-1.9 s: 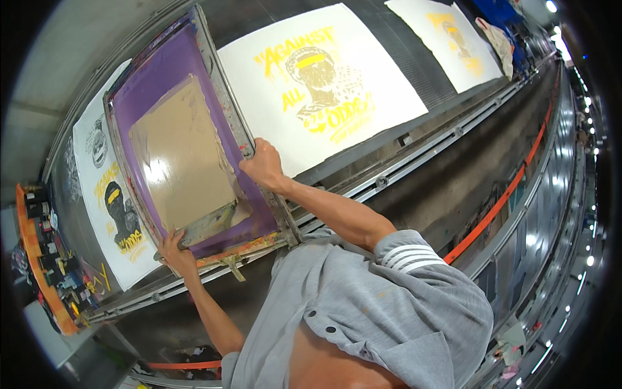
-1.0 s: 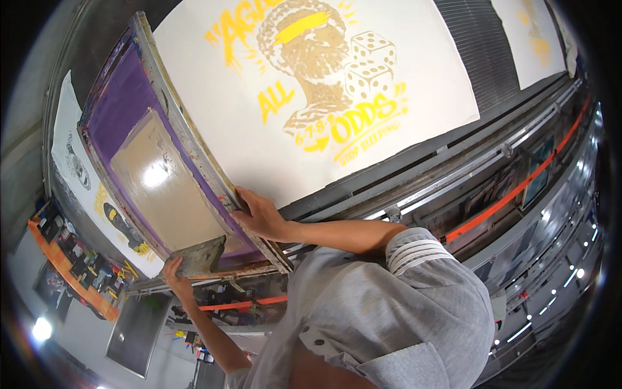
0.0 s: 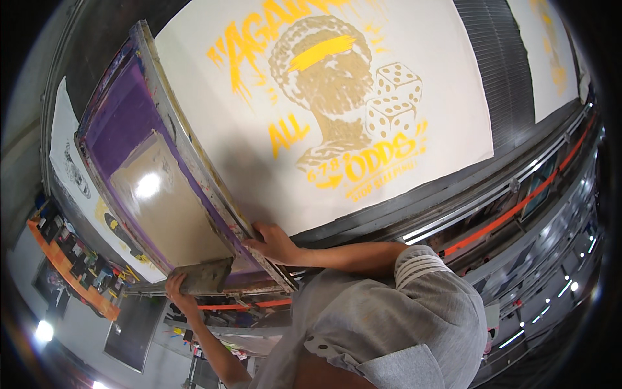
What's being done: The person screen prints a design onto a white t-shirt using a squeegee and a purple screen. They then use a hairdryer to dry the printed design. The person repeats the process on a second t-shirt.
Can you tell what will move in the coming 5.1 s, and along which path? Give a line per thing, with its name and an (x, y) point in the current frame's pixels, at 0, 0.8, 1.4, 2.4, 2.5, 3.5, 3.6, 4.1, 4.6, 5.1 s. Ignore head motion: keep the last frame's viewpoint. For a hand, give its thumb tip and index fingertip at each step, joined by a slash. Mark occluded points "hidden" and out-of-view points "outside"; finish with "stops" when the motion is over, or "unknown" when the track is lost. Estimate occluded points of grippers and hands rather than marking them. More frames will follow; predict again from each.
purple printing screen: (155, 180) (156, 206) (172, 244) (168, 243) (162, 244) (132, 278) (129, 280) (129, 272) (124, 267) (124, 267)
ink-stained squeegee: (202, 277) (203, 270) (224, 277) (216, 273) (213, 275) (166, 286) (165, 290) (167, 277) (162, 284) hidden
left hand: (186, 287)/(184, 276) (190, 290)/(185, 275) (222, 288)/(205, 288) (233, 277)/(220, 270) (233, 277)/(219, 270) (180, 288)/(173, 283) (179, 290)/(173, 285) (178, 287)/(174, 281) (212, 257)/(217, 255) (346, 269)/(350, 253)
right hand: (245, 241)/(253, 234) (244, 234)/(257, 233) (256, 231)/(261, 225) (261, 247)/(272, 239) (259, 247)/(268, 242) (164, 267)/(175, 260) (165, 271)/(178, 263) (182, 276)/(193, 273) (243, 292)/(249, 283) (355, 277)/(350, 267)

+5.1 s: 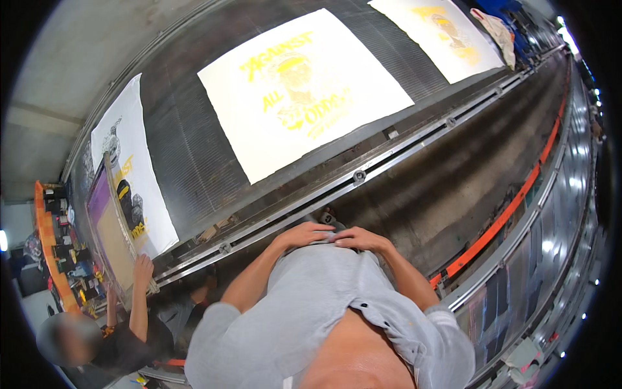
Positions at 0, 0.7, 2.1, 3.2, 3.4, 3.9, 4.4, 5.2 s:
left hand: (327, 237)/(332, 230) (454, 188)/(450, 190) (526, 99)/(523, 102) (482, 39)/(473, 39) (486, 43)/(478, 37) (499, 67)/(498, 65) (506, 79)/(504, 78) (508, 80)/(505, 76)
right hand: (337, 244)/(333, 243) (406, 223)/(402, 226) (513, 150)/(511, 152) (520, 102)/(520, 107) (520, 81)/(521, 87) (500, 45)/(499, 47) (512, 66)/(511, 69) (516, 69)/(516, 73)

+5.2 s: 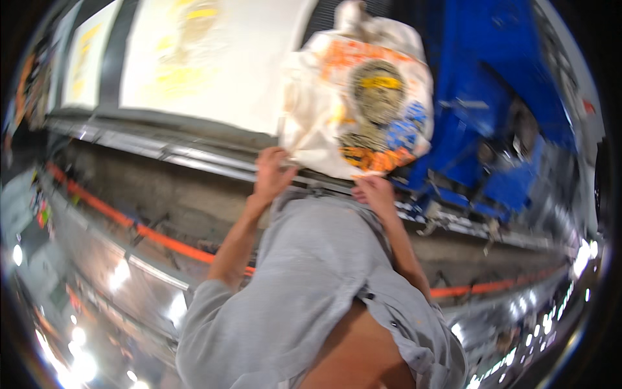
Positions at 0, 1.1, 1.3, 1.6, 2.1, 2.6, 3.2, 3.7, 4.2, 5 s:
cream t-shirt with multicolor print: (358, 102) (362, 87) (363, 84) (460, 86) (408, 77) (402, 75) stops
black hairdryer: (496, 154) (496, 154) (496, 154) (496, 154) (496, 154) (486, 160) (462, 274) (312, 249) (207, 123) (191, 55)
left hand: (293, 168)/(288, 157) (211, 126)/(213, 123) (212, 118)/(215, 116) (247, 130)/(251, 126) (241, 170)/(241, 167) (212, 150)/(212, 149) (246, 128)/(249, 127) (176, 94)/(180, 93) (174, 79)/(162, 64) unknown
right hand: (359, 179)/(357, 183) (393, 131)/(404, 129) (429, 122)/(432, 106) (555, 187)/(562, 151) (389, 100)/(392, 105) (469, 173)/(483, 170) (447, 268)/(451, 269) (290, 264)/(299, 268) (187, 154)/(195, 145) (174, 80)/(180, 75)

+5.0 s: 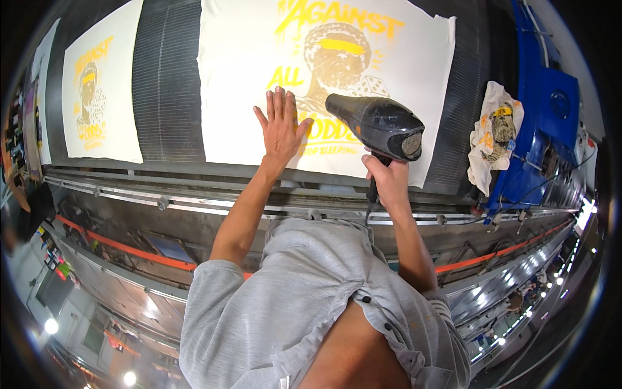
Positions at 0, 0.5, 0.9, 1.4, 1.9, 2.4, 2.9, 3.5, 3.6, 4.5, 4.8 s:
black hairdryer: (381, 126) (388, 131) (379, 132) (412, 116) (414, 96) (423, 66) (397, 44) (364, 126) (342, 131) (431, 89) (431, 147)
right hand: (365, 158)/(367, 148) (374, 164)/(376, 154) (369, 162)/(370, 161) (393, 145)/(394, 132) (395, 126)/(397, 113) (402, 94)/(403, 85) (380, 75)/(378, 68) (351, 157)/(352, 151) (338, 164)/(340, 152) (418, 118)/(417, 112) (416, 171)/(418, 166)

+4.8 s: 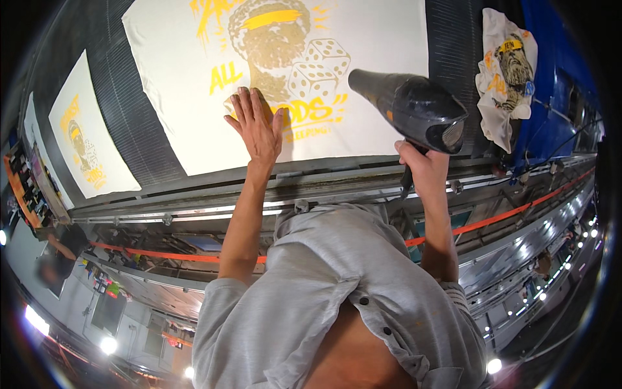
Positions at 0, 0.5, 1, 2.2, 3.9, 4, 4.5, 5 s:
black hairdryer: (415, 110) (376, 33) (323, 163) (84, 217) (86, 177) (86, 178) (110, 184) (121, 186)
left hand: (283, 109)/(253, 90) (289, 110)/(259, 90) (251, 161)/(223, 145) (100, 215)/(97, 216) (98, 173)/(89, 164) (98, 174)/(88, 165) (99, 176)/(89, 164) (97, 168)/(86, 156)
right hand: (399, 145)/(401, 137) (355, 84)/(358, 75) (310, 194)/(315, 183) (93, 233)/(94, 226) (91, 191)/(90, 180) (91, 193)/(90, 181) (113, 204)/(113, 188) (119, 208)/(124, 185)

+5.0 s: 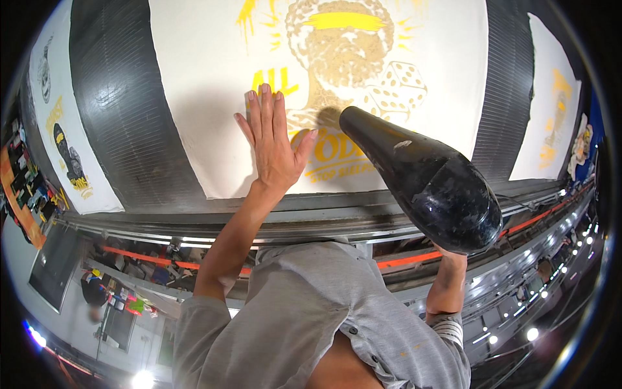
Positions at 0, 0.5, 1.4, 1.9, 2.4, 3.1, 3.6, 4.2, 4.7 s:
black hairdryer: (432, 185) (425, 186) (480, 134) (466, 124) (478, 97) (434, 168) (397, 161) (499, 244) (509, 339)
left hand: (314, 131)/(279, 94) (303, 124)/(264, 86) (295, 106)/(261, 69) (298, 106)/(262, 70) (293, 106)/(257, 70) (278, 142)/(241, 115) (276, 148)/(241, 126) (344, 201)/(307, 187) (509, 214)/(508, 199)
right hand: (431, 222)/(454, 183) (430, 215)/(450, 181) (447, 175)/(464, 154) (450, 157)/(466, 137) (455, 136)/(470, 116) (427, 205)/(448, 163) (398, 200)/(401, 175) (483, 259)/(485, 251) (502, 339)/(506, 333)

